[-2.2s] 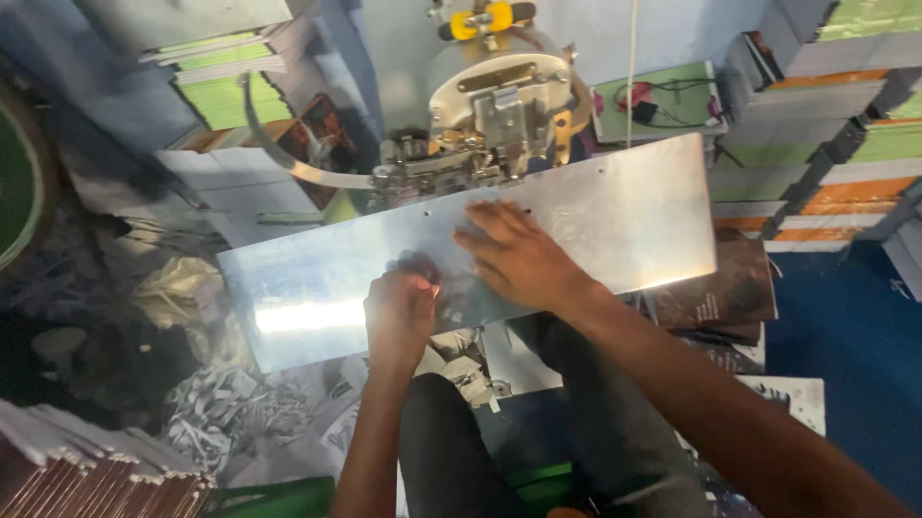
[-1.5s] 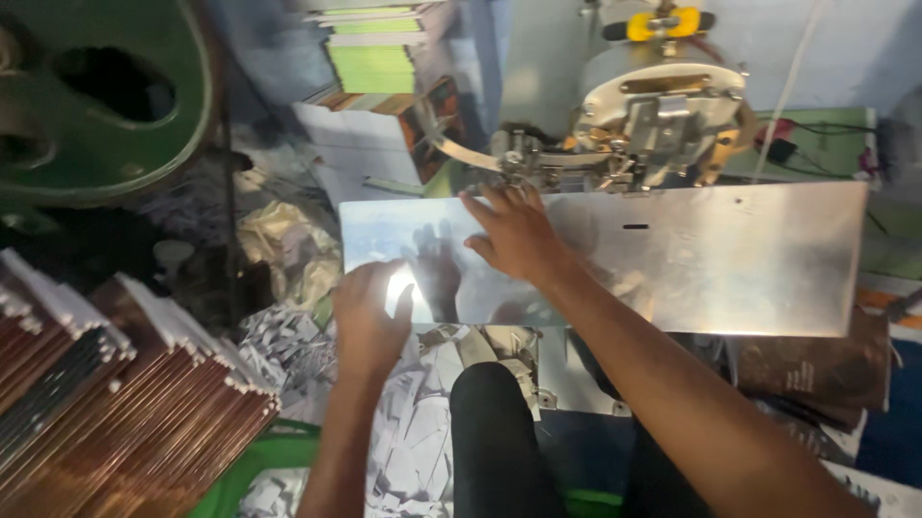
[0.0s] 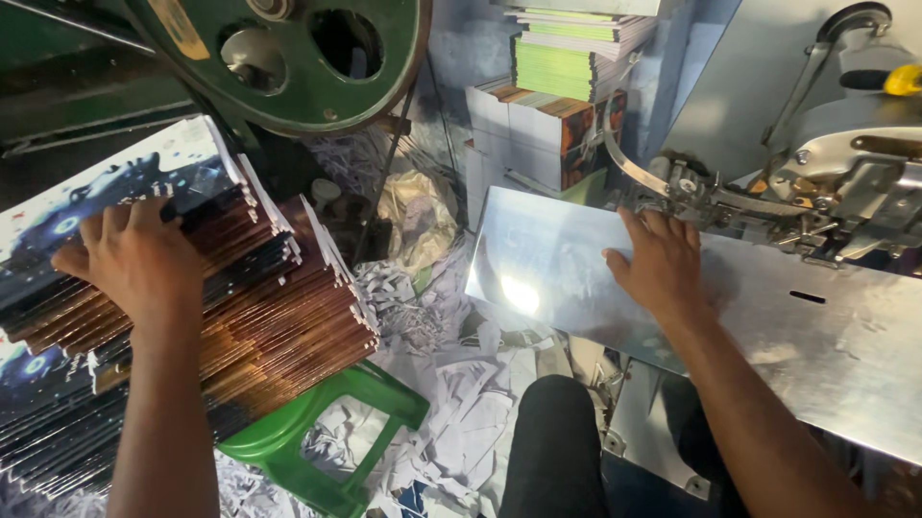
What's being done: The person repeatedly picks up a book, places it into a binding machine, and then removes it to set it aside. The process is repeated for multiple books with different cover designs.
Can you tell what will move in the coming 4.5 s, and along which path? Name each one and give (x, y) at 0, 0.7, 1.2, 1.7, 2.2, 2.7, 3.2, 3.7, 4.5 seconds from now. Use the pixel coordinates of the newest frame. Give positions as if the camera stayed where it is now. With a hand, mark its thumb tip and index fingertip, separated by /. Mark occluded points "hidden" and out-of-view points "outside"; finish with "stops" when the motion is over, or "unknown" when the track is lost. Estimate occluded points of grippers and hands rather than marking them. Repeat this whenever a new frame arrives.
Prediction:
blue and white book with face cover: (101, 209) (160, 220) (230, 244) (365, 261) (509, 273) (566, 277) (575, 292) (575, 280) (491, 256)
left hand: (165, 236)/(157, 217) (216, 249)/(221, 247) (298, 299)/(302, 277) (369, 317)/(366, 292) (447, 230)/(431, 197) (500, 233)/(481, 203) (492, 252)/(475, 225) (462, 306)/(462, 300) (414, 333)/(410, 302)
right hand: (608, 254)/(622, 210) (435, 202)/(434, 204) (348, 244)/(344, 248) (471, 282)/(455, 263) (601, 296)/(582, 277) (653, 307)/(631, 286) (668, 320)/(647, 299) (681, 316)/(659, 295) (651, 340)/(620, 295)

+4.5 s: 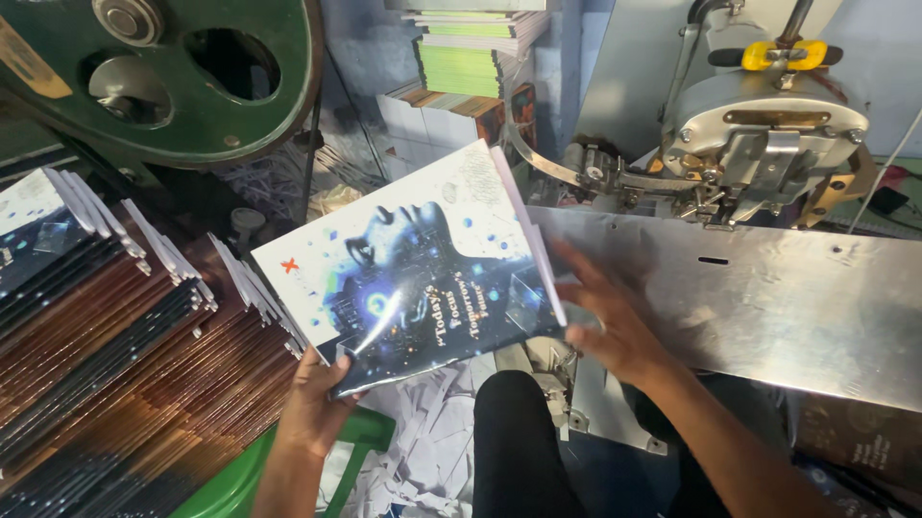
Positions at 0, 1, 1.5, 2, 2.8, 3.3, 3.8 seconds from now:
blue and white book with face cover: (411, 270) (428, 238) (463, 265) (500, 274) (586, 281) (632, 289) (642, 296)
left hand: (346, 361)/(338, 329) (323, 221)/(326, 209) (392, 207)/(392, 205) (435, 214)/(421, 227) (507, 217)/(483, 221) (555, 223)/(530, 231) (561, 229)/(535, 236)
right hand: (568, 332)/(538, 292) (513, 247)/(503, 246) (547, 228)/(553, 250) (586, 235)/(602, 265) (681, 239)/(694, 266) (745, 262)/(777, 268) (751, 271)/(762, 230)

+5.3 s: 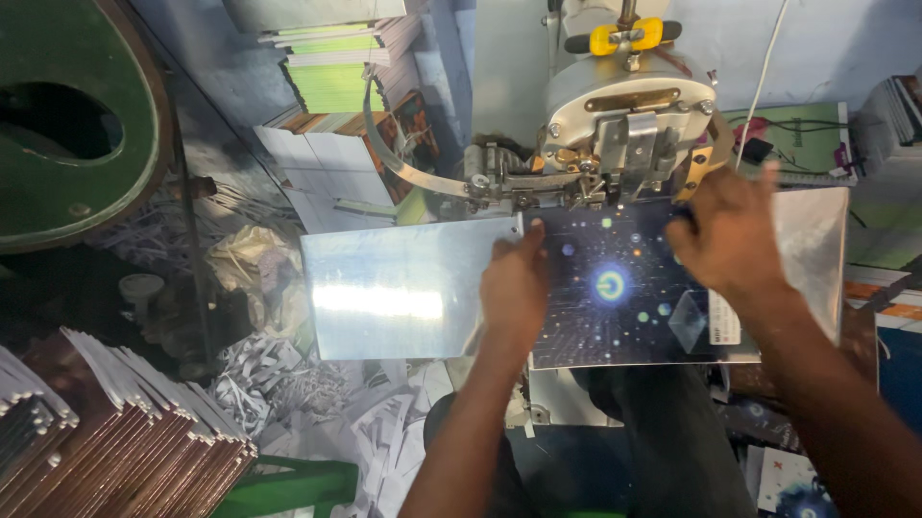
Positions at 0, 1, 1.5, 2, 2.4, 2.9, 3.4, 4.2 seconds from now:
blue and white book with face cover: (638, 283) (686, 279) (686, 286) (779, 269) (911, 262) outside (882, 514) (882, 514)
left hand: (540, 250)/(542, 224) (580, 256)/(579, 223) (577, 258)/(575, 222) (583, 266)/(571, 259) (595, 270)/(578, 266) (589, 269)/(569, 267) (593, 271)/(572, 270) (595, 274)/(587, 237)
right hand: (672, 225)/(690, 199) (659, 240)/(663, 194) (684, 254)/(681, 213) (785, 235)/(771, 180) outside outside outside (872, 360)/(895, 296)

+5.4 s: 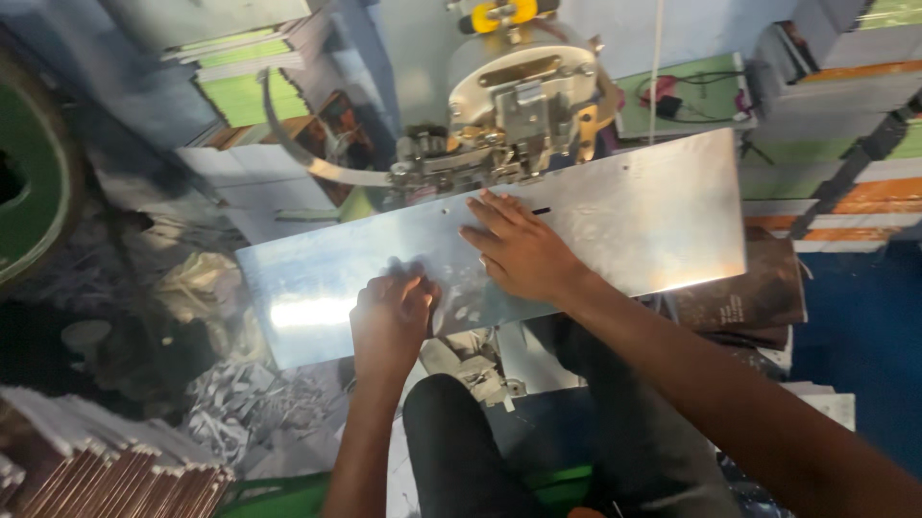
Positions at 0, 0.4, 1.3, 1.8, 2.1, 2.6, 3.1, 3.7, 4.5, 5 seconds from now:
blue and white book with face cover: hidden hidden outside outside outside outside outside outside (175, 410) (286, 346)
left hand: (420, 293)/(415, 273) (366, 318)/(352, 293) (51, 447)/outside outside outside outside outside outside (113, 399)/(48, 365) (207, 341)/(154, 316)
right hand: (486, 258)/(465, 232) (417, 260)/(390, 232) (363, 269)/(345, 219) (363, 270)/(346, 219) (366, 267)/(347, 217) (369, 269)/(351, 218) (214, 325)/(235, 269) (21, 480)/(25, 468) (342, 321)/(318, 301) (402, 292)/(384, 273)

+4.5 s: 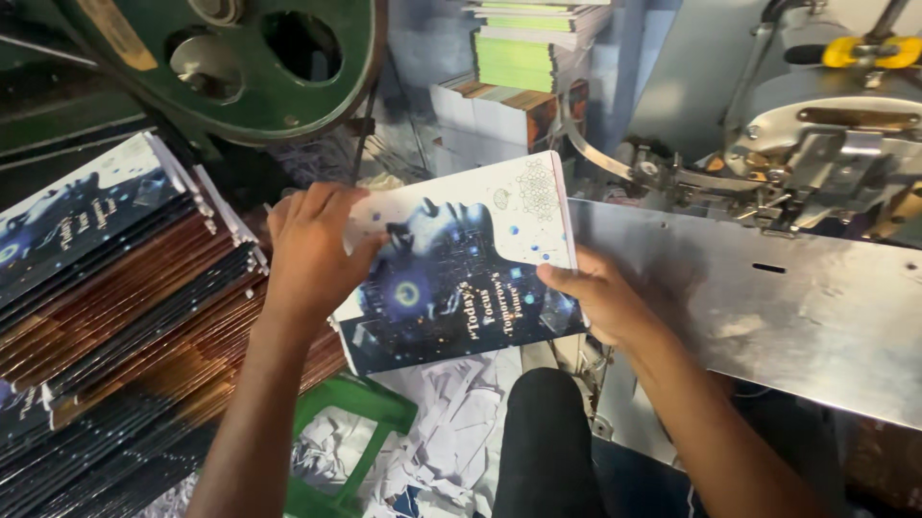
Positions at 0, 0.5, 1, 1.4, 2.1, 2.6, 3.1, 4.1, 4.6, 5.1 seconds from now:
blue and white book with face cover: (454, 266) (535, 264) (548, 272) (541, 259) (478, 236) (462, 224) (483, 227) (556, 255) (631, 268) (664, 275)
left hand: (381, 242)/(363, 196) (450, 234)/(431, 197) (452, 244)/(430, 220) (416, 280)/(423, 279) (397, 309)/(399, 282) (319, 248)/(346, 251) (375, 189)/(382, 187) (480, 197)/(466, 209) (541, 205)/(524, 218) (574, 210)/(556, 224)
right hand: (544, 274)/(527, 249) (603, 276)/(589, 254) (623, 285)/(608, 263) (628, 277)/(615, 255) (605, 297)/(578, 263) (553, 294)/(539, 277) (560, 227)/(550, 222) (642, 224)/(657, 256) (731, 234)/(748, 263) (768, 245)/(794, 273)

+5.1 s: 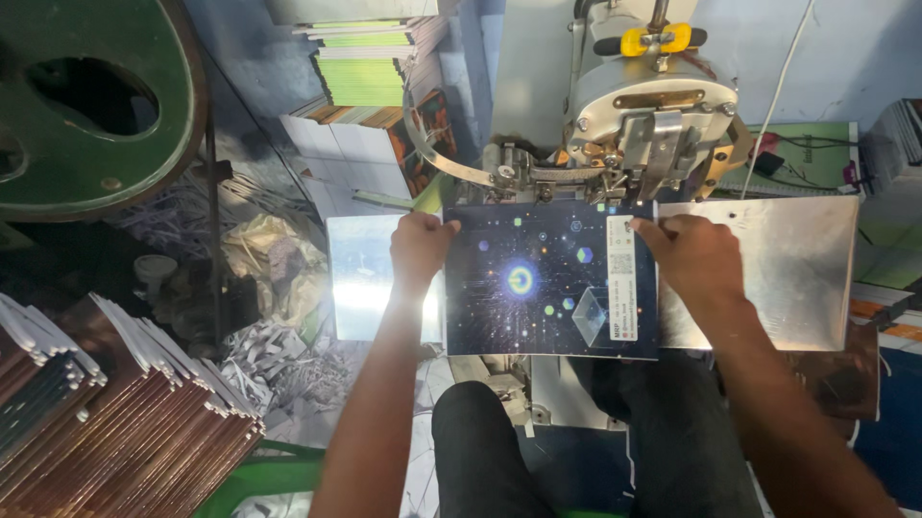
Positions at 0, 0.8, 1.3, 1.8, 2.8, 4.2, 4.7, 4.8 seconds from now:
blue and white book with face cover: (550, 279) (577, 282) (591, 284) (632, 283) (674, 282) (722, 286) (740, 292) (761, 290)
left hand: (456, 225)/(442, 243) (483, 226)/(469, 241) (493, 238)/(489, 221) (528, 247)/(533, 223) (565, 248)/(569, 223) (611, 251)/(617, 226) (606, 261)/(601, 239) (605, 264)/(600, 250)
right hand: (633, 227)/(660, 246) (670, 239)/(670, 202) (681, 241)/(682, 202) (732, 239)/(734, 204) (656, 236)/(665, 200) (687, 249)/(704, 204) (742, 265)/(746, 205) (762, 261)/(769, 205)

